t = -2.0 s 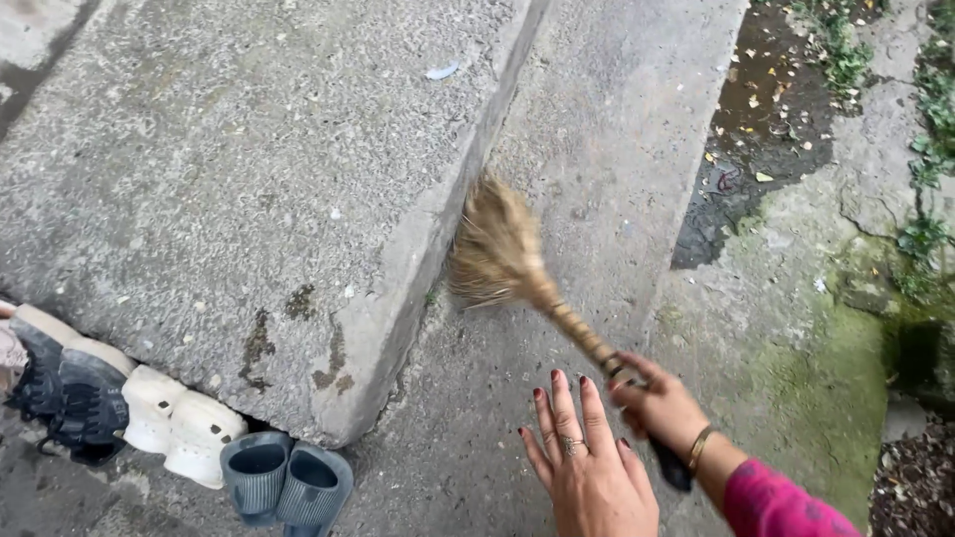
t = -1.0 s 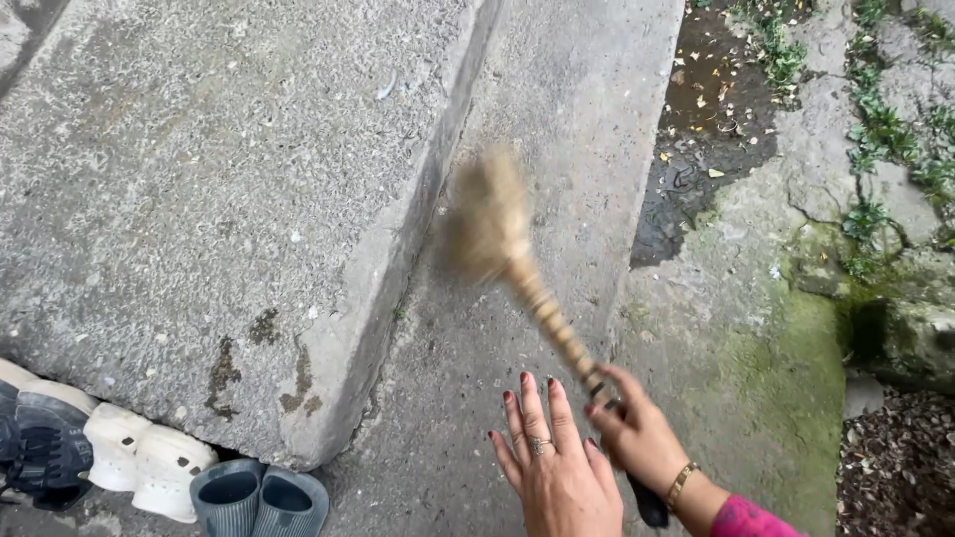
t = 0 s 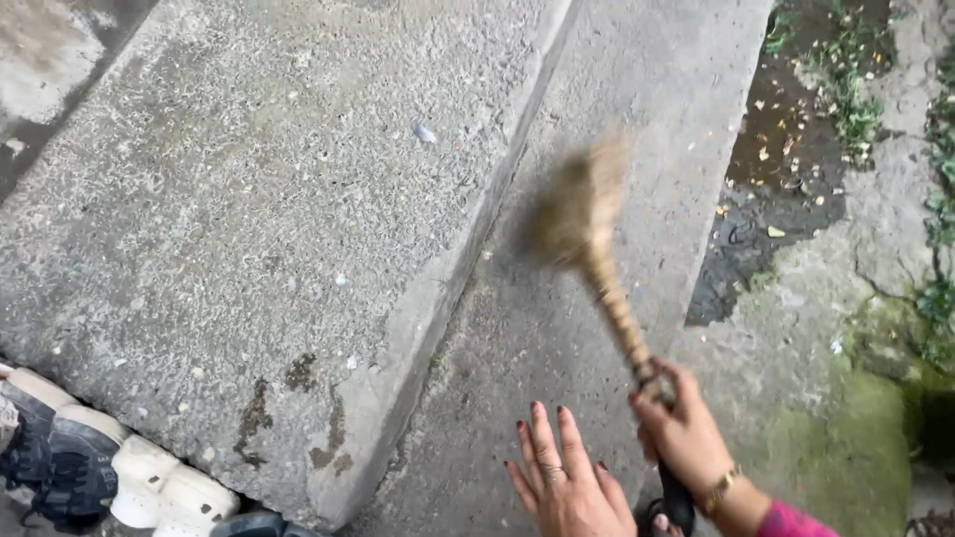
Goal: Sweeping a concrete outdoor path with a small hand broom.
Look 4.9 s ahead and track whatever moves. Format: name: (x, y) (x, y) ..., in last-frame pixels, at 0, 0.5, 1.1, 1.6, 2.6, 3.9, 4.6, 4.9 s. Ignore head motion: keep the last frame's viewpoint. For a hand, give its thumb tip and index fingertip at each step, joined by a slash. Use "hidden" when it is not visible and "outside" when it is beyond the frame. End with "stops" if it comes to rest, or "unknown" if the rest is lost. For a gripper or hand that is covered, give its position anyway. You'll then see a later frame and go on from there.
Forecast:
straw hand broom with black grip: (613, 303) (678, 241) (705, 197) (742, 161) (731, 230) (754, 197) (736, 211) (662, 257)
left hand: (598, 465)/(555, 411) (650, 439)/(606, 373) (685, 335)/(638, 284) (681, 332)/(637, 275) (694, 321)/(649, 266) (719, 322)/(673, 264) (727, 312)/(680, 260) (732, 311)/(685, 258)
right hand: (635, 400)/(651, 365) (688, 342)/(709, 312) (707, 286)/(733, 261) (716, 229)/(745, 213) (782, 308)/(788, 281) (741, 270)/(761, 246) (724, 299)/(755, 271) (722, 329)/(722, 304)

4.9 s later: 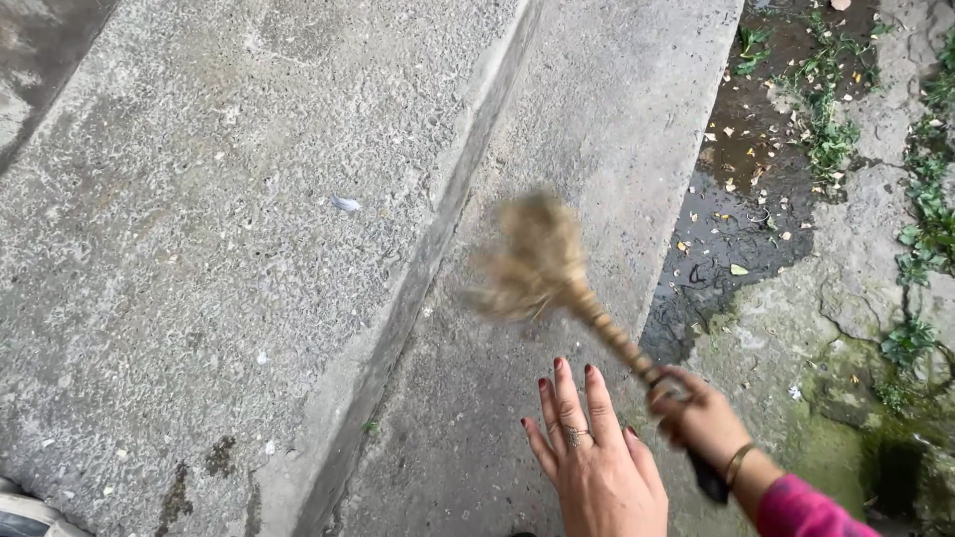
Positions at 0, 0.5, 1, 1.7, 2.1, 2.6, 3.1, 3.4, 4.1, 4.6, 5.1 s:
straw hand broom with black grip: (600, 321) (562, 339) (642, 307) (550, 345) (677, 262) (644, 290) (588, 284) (753, 119) (754, 16) (657, 39) (705, 127)
left hand: (627, 429)/(583, 370) (643, 430)/(600, 369) (646, 435)/(602, 373) (629, 428)/(585, 368) (637, 418)/(596, 360) (636, 415)/(595, 349) (665, 306)/(621, 252) (653, 277)/(607, 222) (720, 226)/(672, 186) (722, 230)/(682, 193) (772, 199)/(730, 156)
right hand: (653, 405)/(659, 372) (642, 422)/(639, 381) (672, 413)/(704, 378) (636, 433)/(635, 390) (686, 361)/(711, 322) (725, 339)/(713, 319) (704, 346)/(688, 314) (772, 194)/(775, 177) (768, 91)/(780, 69) (713, 73)/(704, 68) (809, 152)/(793, 146)

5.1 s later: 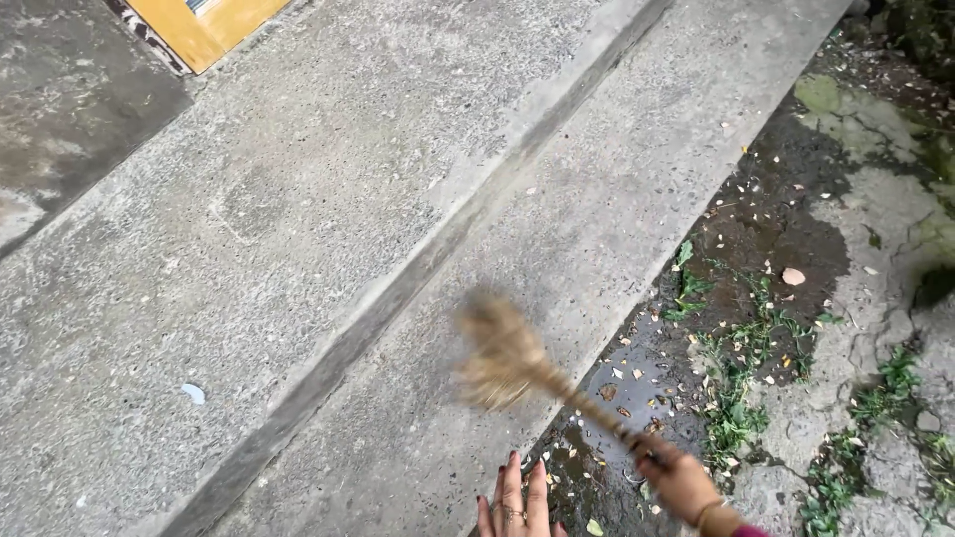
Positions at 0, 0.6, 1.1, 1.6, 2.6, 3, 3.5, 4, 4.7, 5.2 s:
straw hand broom with black grip: (567, 394) (539, 400) (550, 340) (669, 262) (683, 226) (596, 253) (649, 168) (703, 100) (754, 144) (824, 107)
left hand: (556, 521)/(537, 460) (579, 514)/(563, 453) (577, 465)/(561, 407) (585, 434)/(570, 385) (691, 322)/(661, 271) (679, 300)/(651, 252) (670, 252)/(642, 212) (671, 242)/(644, 203) (739, 226)/(712, 187) (780, 203)/(752, 162)
right hand: (643, 464)/(637, 447) (614, 472)/(607, 450) (610, 440)/(616, 410) (664, 354)/(684, 330) (730, 278)/(722, 272) (669, 320)/(662, 297) (702, 253)/(707, 229) (708, 164)/(717, 153) (808, 226)/(812, 208) (854, 177)/(862, 159)

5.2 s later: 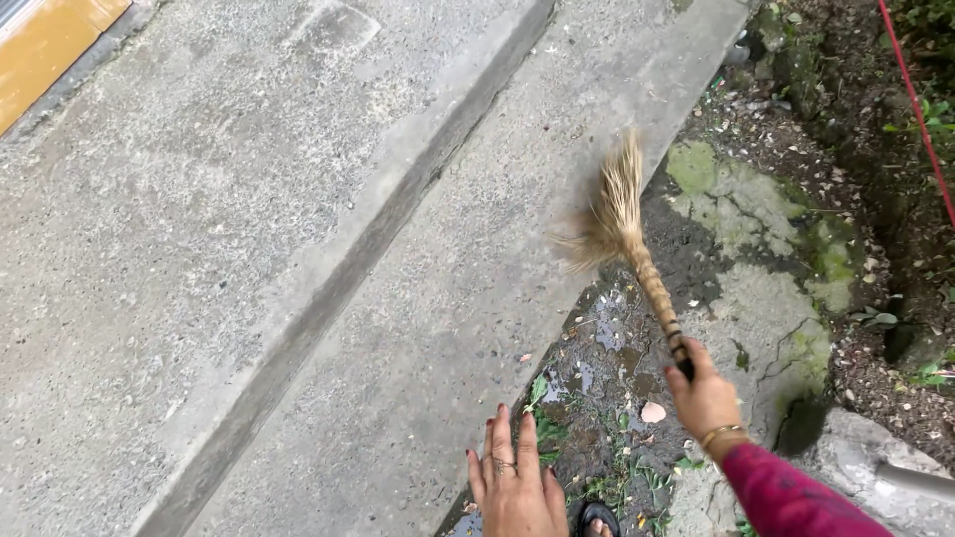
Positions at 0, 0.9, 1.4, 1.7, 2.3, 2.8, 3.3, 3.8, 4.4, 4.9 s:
straw hand broom with black grip: (646, 272) (543, 319) (585, 248) (630, 219) (616, 162) (575, 164) (587, 142) (595, 140) (620, 150) (585, 138)
left hand: (549, 478)/(522, 412) (583, 423)/(552, 362) (579, 324)/(548, 278) (552, 303)/(535, 258) (518, 238)/(501, 196) (513, 225)/(497, 183) (521, 227)/(499, 189) (559, 185)/(535, 151) (596, 151)/(575, 113) (593, 140)/(571, 102)
right hand: (674, 373)/(686, 345) (620, 395)/(620, 363) (635, 354)/(648, 326) (657, 289)/(668, 276) (630, 234)/(643, 221) (602, 220)/(617, 209) (613, 198)/(627, 187) (589, 205)/(592, 214) (647, 183)/(648, 178) (627, 174)/(628, 162)

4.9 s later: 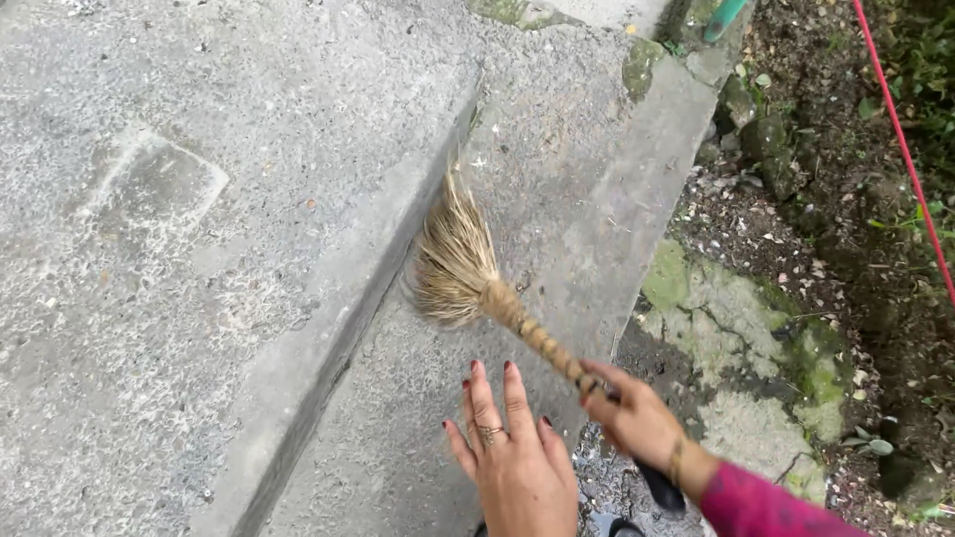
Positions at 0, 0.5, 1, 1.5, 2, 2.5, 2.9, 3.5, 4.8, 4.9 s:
straw hand broom with black grip: (530, 330) (526, 305) (532, 272) (572, 317) (603, 336) (622, 331) (731, 253) (698, 204) (593, 201) (608, 155)
left hand: (543, 423)/(505, 362) (542, 418)/(503, 358) (556, 409)/(517, 355) (577, 405)/(541, 347) (599, 411)/(571, 347) (608, 416)/(578, 350) (606, 421)/(574, 355) (568, 396)/(535, 333) (627, 236)/(585, 184) (611, 239)/(566, 188)
right hand: (592, 400)/(589, 361) (579, 374)/(574, 332) (576, 331)/(571, 301) (628, 384)/(626, 347) (675, 421)/(676, 382) (678, 440)/(683, 390) (725, 334)/(752, 303) (677, 275)/(704, 245) (656, 241)/(644, 217) (664, 200)/(655, 183)

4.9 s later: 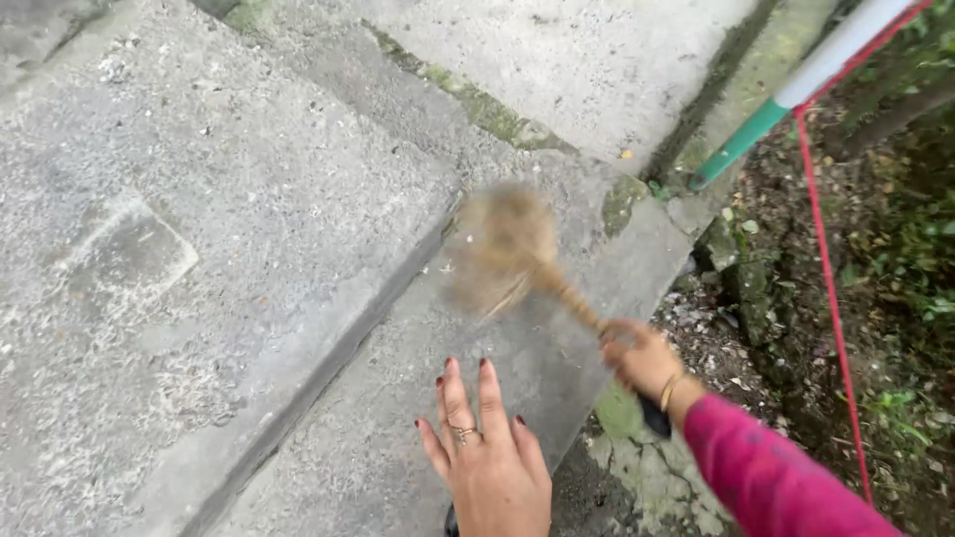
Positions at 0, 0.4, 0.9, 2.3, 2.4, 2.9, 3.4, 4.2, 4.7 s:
straw hand broom with black grip: (567, 294) (532, 258) (554, 210) (667, 297) (597, 316) (658, 297) (676, 341) outside outside
left hand: (513, 422)/(480, 362) (480, 383)/(449, 328) (477, 372)/(444, 319) (537, 392)/(508, 332) (546, 395)/(518, 332) (566, 408)/(546, 347) outside/(532, 514) outside unknown
right hand: (610, 353)/(608, 330) (574, 317)/(576, 289) (570, 253)/(576, 231) (641, 379)/(671, 356) (619, 406)/(633, 377) (685, 415)/(696, 368) (738, 524)/(726, 412) outside outside

